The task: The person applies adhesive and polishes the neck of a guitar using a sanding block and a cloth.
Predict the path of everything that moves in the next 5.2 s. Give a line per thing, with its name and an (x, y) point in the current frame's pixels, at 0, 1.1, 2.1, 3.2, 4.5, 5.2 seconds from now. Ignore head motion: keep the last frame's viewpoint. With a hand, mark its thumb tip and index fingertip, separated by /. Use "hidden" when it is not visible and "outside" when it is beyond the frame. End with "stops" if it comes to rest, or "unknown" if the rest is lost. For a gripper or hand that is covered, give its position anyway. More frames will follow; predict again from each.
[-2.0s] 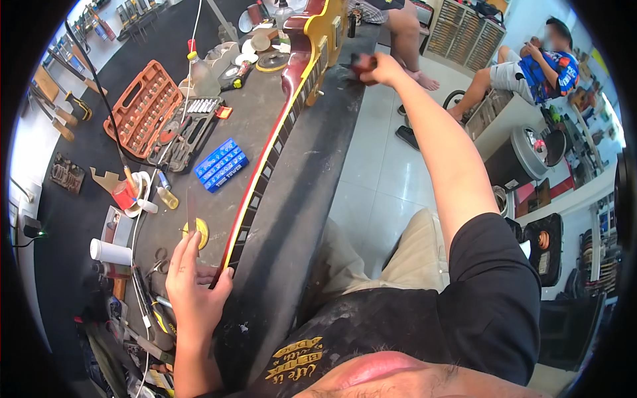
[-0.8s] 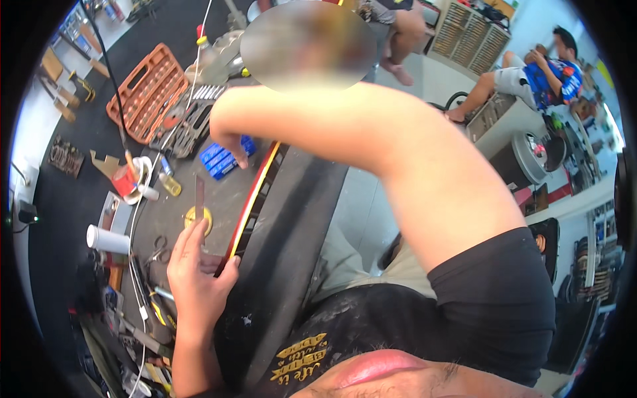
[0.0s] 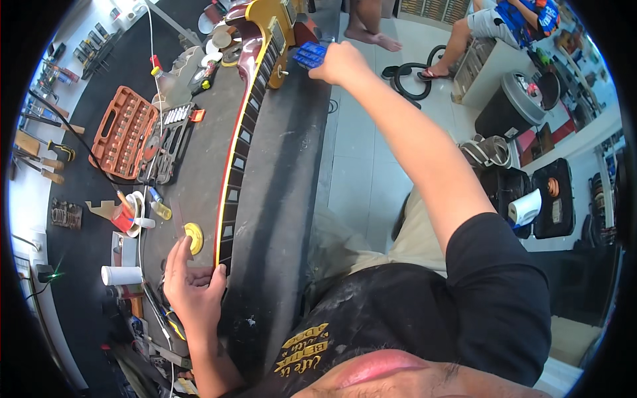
red and yellow electric guitar: (249, 114) (248, 120) (227, 196) (226, 201) stops
blue plastic block: (310, 56) (302, 63) (296, 73) stops
thin metal scraper blade: (182, 221) (179, 220) (201, 241) (230, 245) (230, 251) (231, 255)
left hand: (217, 269)/(189, 234) (218, 272)/(189, 237) (185, 256)/(186, 241) (213, 255)/(221, 247) (216, 255)/(219, 249) (216, 259)/(219, 252)
right hand: (315, 72)/(333, 63) (305, 86)/(320, 58) (244, 219)/(234, 194) (236, 241)/(229, 230) (236, 252)/(233, 243) (239, 261)/(234, 250)

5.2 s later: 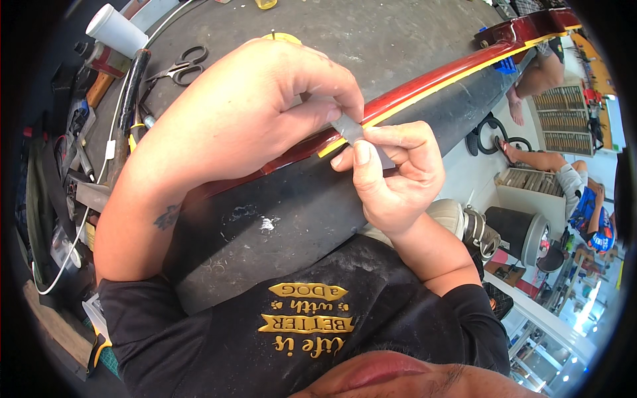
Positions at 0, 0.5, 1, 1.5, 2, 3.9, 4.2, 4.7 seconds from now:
right hand: (352, 149)/(367, 133) (354, 145)/(369, 128) (347, 151)/(364, 132) (344, 153)/(360, 135) (358, 138)/(372, 122) (348, 147)/(366, 130) (347, 147)/(365, 130) (358, 139)/(375, 124)

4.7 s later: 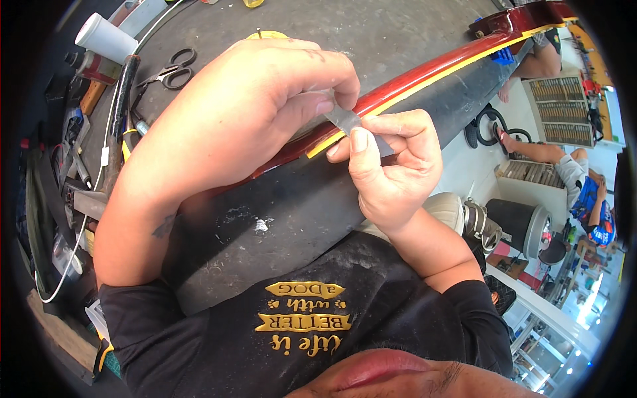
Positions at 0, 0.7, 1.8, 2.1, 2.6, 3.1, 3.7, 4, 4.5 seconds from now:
red and yellow electric guitar: (418, 78) (417, 78) (413, 80) (415, 80) (414, 79) (414, 78) (435, 72) (436, 72) (420, 75)
thin metal scraper blade: (348, 122) (341, 130) (338, 133) (334, 136) (337, 133) (328, 138) (343, 75) (341, 74) (365, 90)
left hand: (318, 103)/(333, 99) (313, 109)/(324, 105) (305, 114)/(318, 108) (299, 119)/(312, 111) (300, 115)/(315, 108) (299, 121)/(314, 112) (264, 180)/(309, 140) (273, 170)/(305, 143) (273, 168)/(250, 149)
right hand: (349, 135)/(367, 120) (336, 150)/(356, 134) (334, 149)/(355, 133) (330, 153)/(352, 137) (334, 150)/(354, 135) (332, 155)/(348, 137) (388, 112)/(381, 80) (380, 107)/(374, 75) (399, 123)/(412, 114)

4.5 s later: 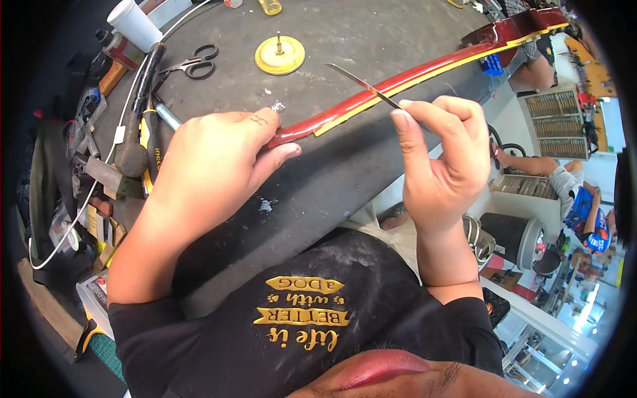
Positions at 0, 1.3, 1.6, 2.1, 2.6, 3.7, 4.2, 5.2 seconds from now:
red and yellow electric guitar: (413, 77) (396, 85) stops
thin metal scraper blade: (366, 86) (359, 88) (364, 92) (319, 111) (349, 103) (338, 94) (317, 110) (333, 93)
left hand: (282, 151)/(264, 133) (286, 148)/(260, 139) (286, 149)/(259, 139) (285, 149)/(259, 140) (283, 149)/(258, 140) (285, 149)/(250, 144) stops
right hand: (394, 114)/(405, 105) (357, 125)/(358, 110) (362, 125)/(362, 110) (348, 135)/(346, 122) (355, 129)/(356, 116) (351, 131)/(349, 114) (342, 127)/(340, 117) (346, 123)/(343, 110)

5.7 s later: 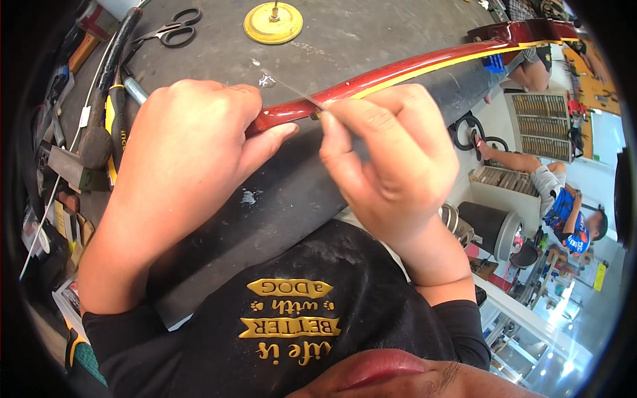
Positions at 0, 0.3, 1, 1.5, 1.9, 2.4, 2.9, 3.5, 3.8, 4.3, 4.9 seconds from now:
red and yellow electric guitar: (413, 67) (412, 66) (414, 66) (415, 68) (417, 64) (420, 69) (442, 58) (439, 61) (423, 64) (427, 64) (441, 59)
thin metal scraper blade: (297, 92) (286, 98) (286, 93) (286, 90) (316, 43) outside stops
left hand: (273, 133)/(231, 126) (272, 132)/(231, 124) (269, 132)/(233, 122) (270, 133)/(233, 125) (273, 130)/(231, 123) (266, 140)/(245, 121) (267, 137)/(234, 130) stops
right hand: (343, 112)/(345, 97) (336, 118)/(334, 103) (348, 119)/(355, 99) (331, 129)/(329, 111) outside (306, 179)/(310, 110) (298, 194)/(296, 140) (323, 165)/(367, 92) (317, 227)/(302, 213) (343, 155)/(337, 105) (302, 265)/(306, 251)

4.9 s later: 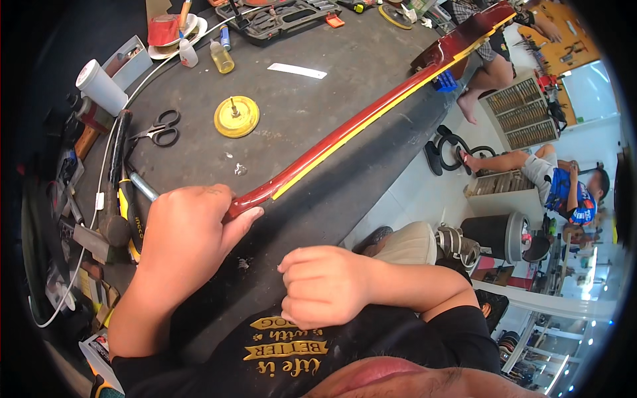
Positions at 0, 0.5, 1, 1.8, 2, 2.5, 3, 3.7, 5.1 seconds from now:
red and yellow electric guitar: (373, 112) (375, 110) (369, 115) (366, 122) (362, 125) (366, 128) (368, 126) (369, 129) (375, 123)
left hand: (250, 216)/(222, 214) (253, 214)/(221, 217) (252, 217)/(219, 216) (268, 241)/(236, 233) (269, 246)/(237, 231) (268, 245)/(237, 228) (267, 243)/(237, 224) (266, 245)/(237, 222) (266, 237)/(236, 227)
right hand: (292, 311)/(293, 299) (356, 223)/(352, 226) (468, 84)/(461, 73) outside (397, 2)/outside (369, 2)/outside outside outside outside

